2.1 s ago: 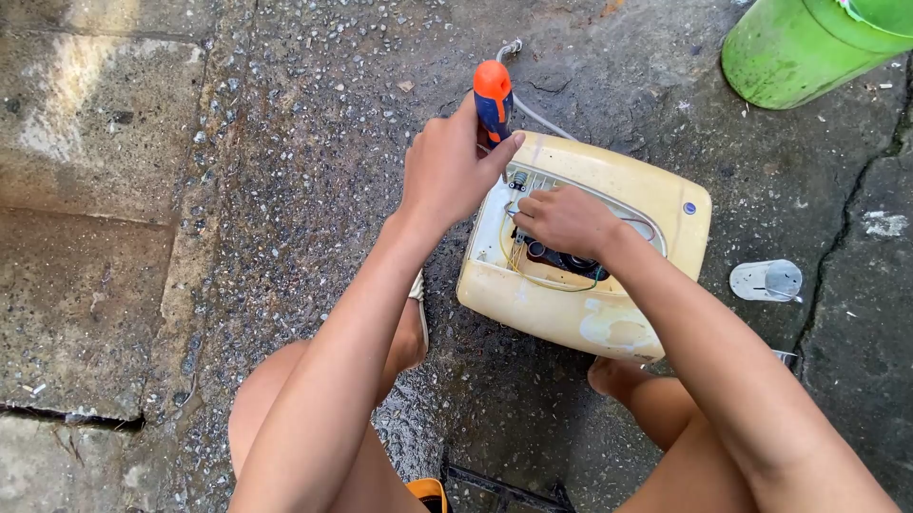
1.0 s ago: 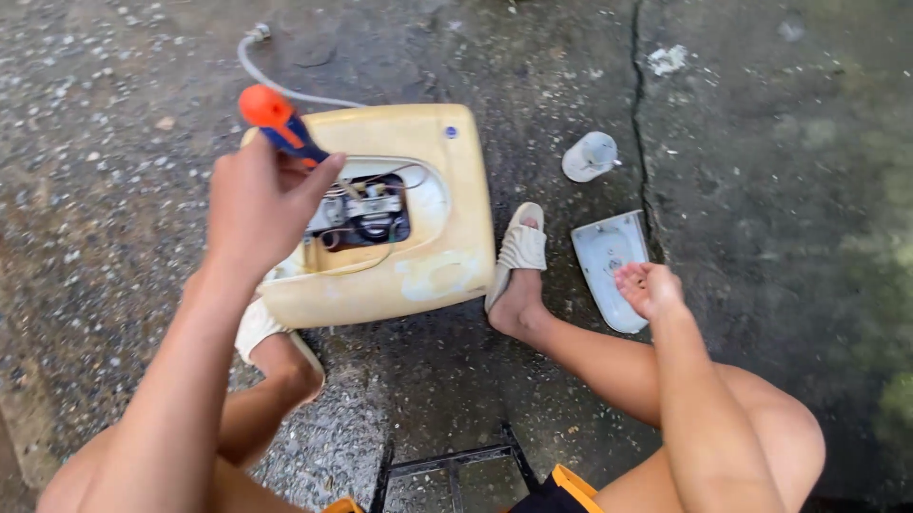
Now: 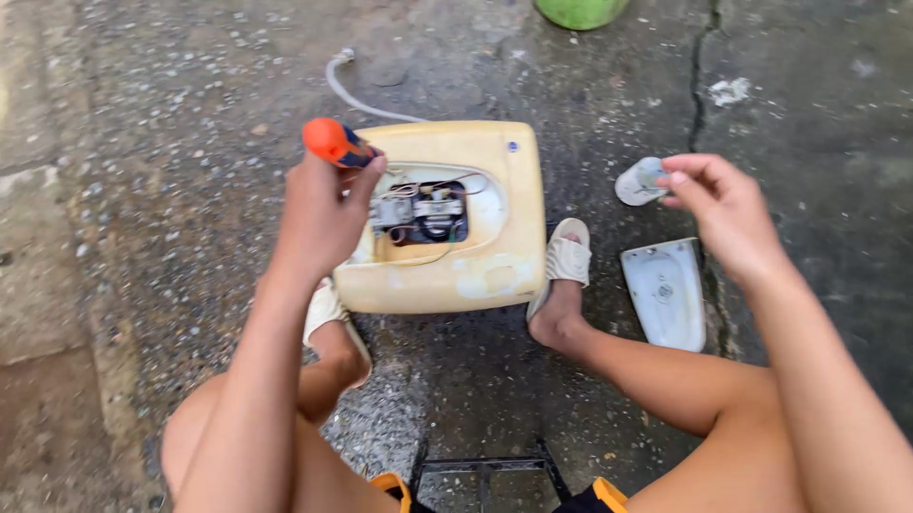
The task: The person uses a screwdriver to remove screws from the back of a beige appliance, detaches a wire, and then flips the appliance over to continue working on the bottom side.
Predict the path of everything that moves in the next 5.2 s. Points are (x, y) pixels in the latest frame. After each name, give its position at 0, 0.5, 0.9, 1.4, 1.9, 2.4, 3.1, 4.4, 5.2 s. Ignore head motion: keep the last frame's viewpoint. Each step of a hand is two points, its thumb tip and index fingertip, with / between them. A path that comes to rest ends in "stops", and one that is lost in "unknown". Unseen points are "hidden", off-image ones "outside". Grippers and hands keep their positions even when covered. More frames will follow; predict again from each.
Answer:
orange and blue screwdriver: (344, 148) (310, 148) (306, 134) (288, 131) (282, 118) (287, 115) (277, 117) (261, 104) (341, 145)
gray metal thermostat with wires: (394, 212) (394, 212) (394, 212) (394, 212) (394, 212) (394, 212) (390, 220) (408, 79) (729, 266)
left hand: (377, 167)/(365, 159) (333, 184)/(320, 169) (324, 169)/(305, 167) (305, 167)/(285, 162) (299, 153)/(280, 148) (302, 149)/(282, 147) (299, 147)/(281, 149) (290, 135)/(268, 135) (369, 182)/(343, 175)
right hand: (678, 182)/(667, 169) (527, 140)/(490, 81) (481, 137)/(454, 109) (481, 211)/(484, 202) (479, 210)/(480, 203) (474, 189)/(471, 181) (423, 231)/(426, 204) (475, 97)/(453, 91) (727, 290)/(739, 283)

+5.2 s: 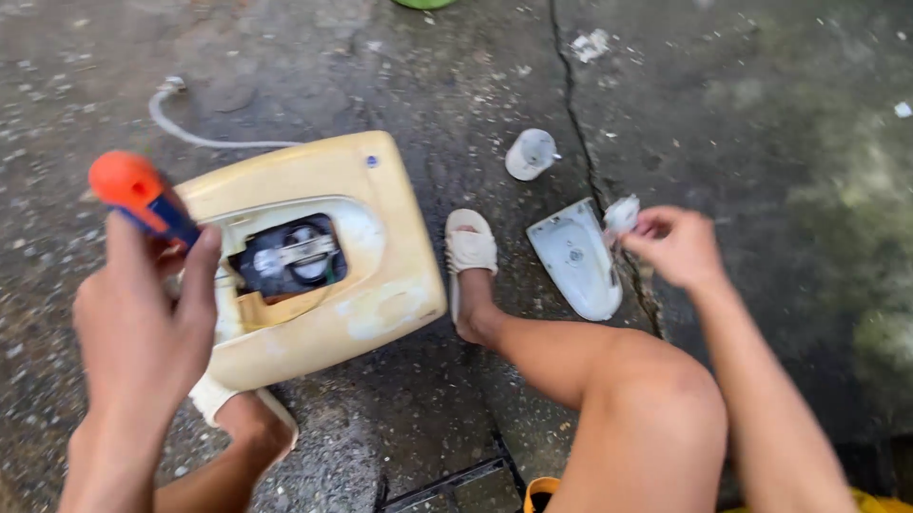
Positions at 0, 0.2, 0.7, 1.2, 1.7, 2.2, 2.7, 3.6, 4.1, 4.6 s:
orange and blue screwdriver: (154, 208) (184, 239) (159, 212) (42, 236) (74, 226) (162, 205) (171, 203) (195, 202) (191, 201) (187, 200)
gray metal thermostat with wires: (622, 218) (604, 278) (580, 280) (555, 300) hidden hidden hidden hidden hidden hidden
left hand: (206, 240)/(171, 241) (233, 272)/(200, 258) (218, 237)/(194, 222) (114, 254)/(89, 241) (136, 255)/(105, 242) (184, 221)/(166, 203) (195, 217)/(178, 201) (229, 225)/(212, 214) (230, 219)/(196, 210) (223, 238)/(206, 198)
right hand: (627, 239)/(636, 230) (594, 291)/(613, 288) (574, 291)/(586, 276) (548, 40)/outside (311, 159)/(308, 154) (221, 171)/(206, 169) (225, 173)/(211, 172) (153, 217)/(192, 201) (183, 205)/(200, 187) (180, 211)/(188, 213)

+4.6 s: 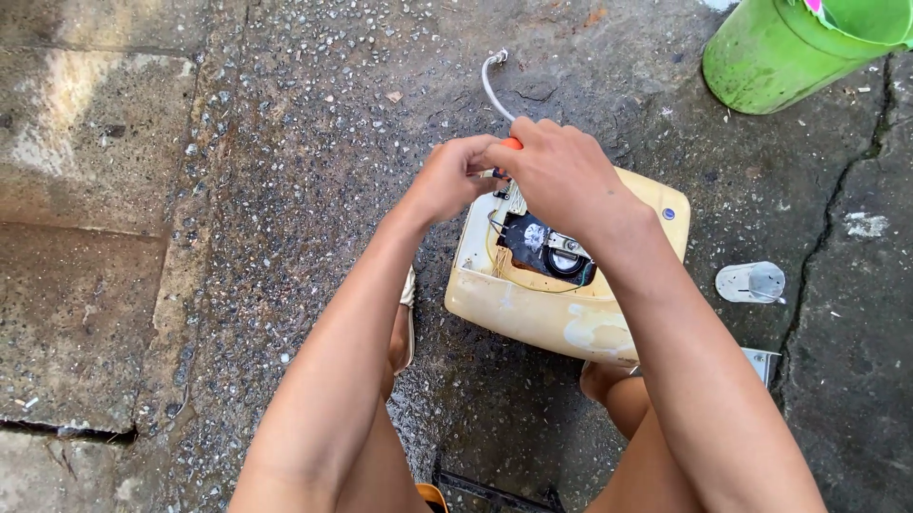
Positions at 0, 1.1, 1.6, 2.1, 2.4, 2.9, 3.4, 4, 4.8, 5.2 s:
left hand: (496, 190)/(512, 156) (507, 192)/(501, 172) (495, 193)/(502, 165) (511, 172)/(489, 156) (507, 192)/(507, 164) (499, 165)/(477, 154) (513, 174)/(508, 149) (505, 178)/(501, 156) (510, 175)/(501, 151) (501, 173)/(490, 161)
right hand: (511, 158)/(509, 162) (507, 184)/(505, 113) (513, 171)/(495, 147) (515, 159)/(507, 142) (534, 175)/(498, 147) (482, 171)/(519, 142) (511, 159)/(514, 135) (499, 160)/(519, 148) (511, 159)/(494, 135) (501, 164)/(506, 106)

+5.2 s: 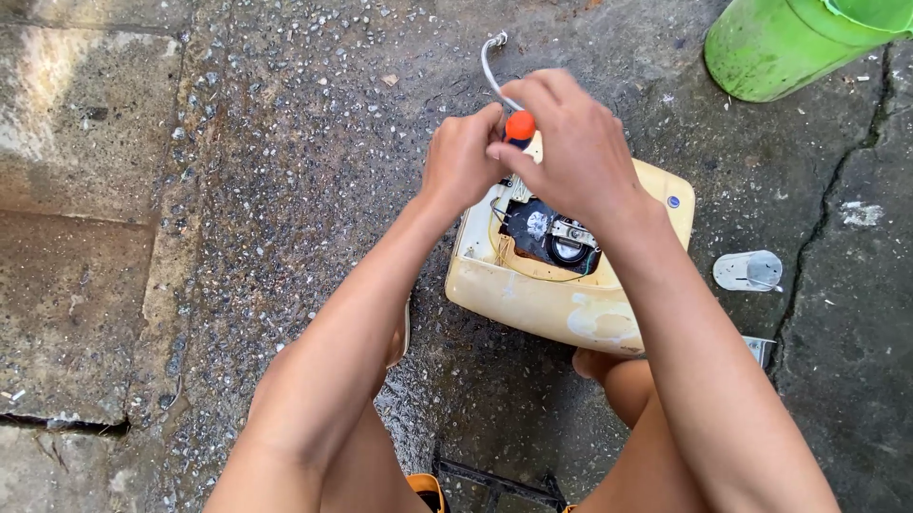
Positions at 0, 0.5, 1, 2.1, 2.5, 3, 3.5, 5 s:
orange and blue screwdriver: (518, 134) (506, 142) (511, 142) (508, 151) (504, 145) (507, 139) stops
left hand: (502, 160)/(490, 147) (507, 166)/(512, 125) (498, 174)/(506, 150) (504, 176)/(499, 157) (502, 181)/(503, 153) (509, 178)/(511, 127) (496, 171)/(499, 139) (499, 164)/(494, 142)
right hand: (503, 150)/(509, 89) (528, 160)/(497, 120) (533, 155)/(495, 120) (526, 165)/(477, 135) (512, 147)/(495, 123) (510, 143)/(497, 117) (522, 146)/(492, 115) (501, 144)/(505, 127)

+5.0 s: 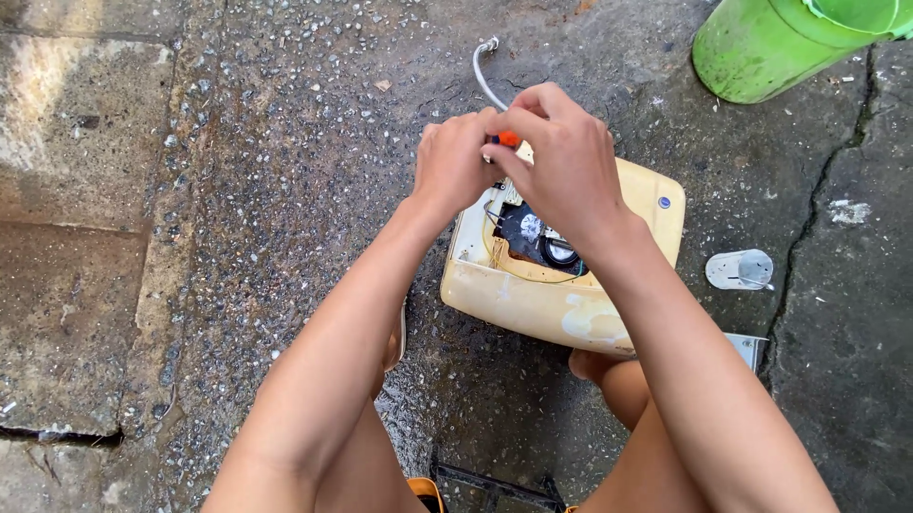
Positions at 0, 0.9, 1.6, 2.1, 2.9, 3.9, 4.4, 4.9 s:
orange and blue screwdriver: (504, 141) (514, 145) (514, 142) (457, 80) (455, 72) (495, 127) (491, 129) (494, 144)
left hand: (496, 168)/(490, 146) (510, 182)/(517, 133) (497, 176)/(502, 149) (484, 114)/(470, 110) (482, 108)/(467, 100) (503, 162)/(492, 156) (500, 161)/(498, 151) (514, 171)/(502, 158)
right hand: (496, 149)/(500, 131) (515, 151)/(513, 132) (516, 174)/(504, 114) (525, 194)/(510, 176) (502, 193)/(496, 182) (848, 334)/(859, 332) (609, 327)/(610, 322) (658, 324)/(630, 328)

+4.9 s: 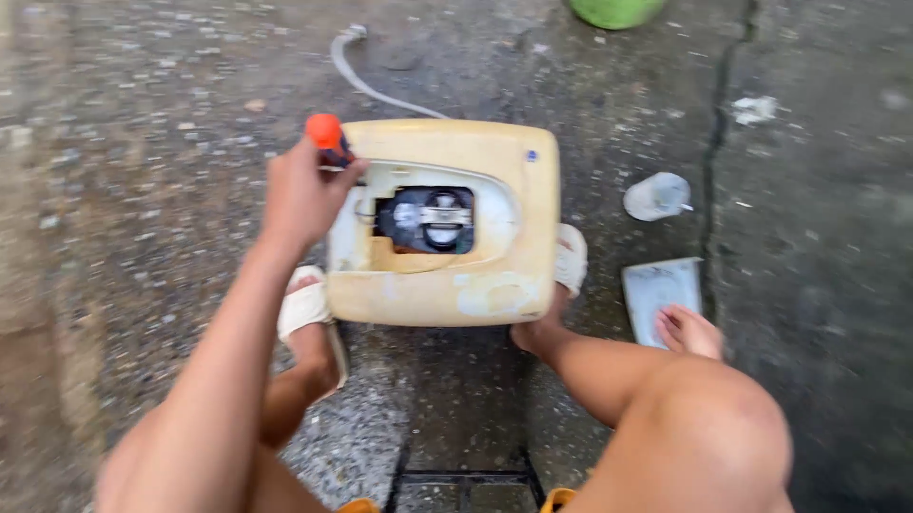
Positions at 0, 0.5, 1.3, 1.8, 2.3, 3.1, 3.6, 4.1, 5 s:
orange and blue screwdriver: (330, 143) (334, 134) (339, 133) (340, 147) (335, 136) (347, 141) (338, 132) (348, 146) (345, 155)
left hand: (360, 165)/(346, 154) (361, 159)/(347, 153) (355, 168)/(346, 151) (358, 172)/(347, 131) (341, 153)/(325, 157) (373, 163)/(339, 149) (351, 156)/(329, 148) (359, 171)/(338, 150) (362, 160)/(339, 145)
right hand: (588, 271)/(563, 282) (715, 274)/(714, 264) (320, 129)/(357, 123) (344, 149)/(328, 139) (307, 136)/(353, 124) (350, 122)/(355, 114) (325, 141)/(354, 124) (369, 154)/(343, 130) (342, 139)/(346, 127)

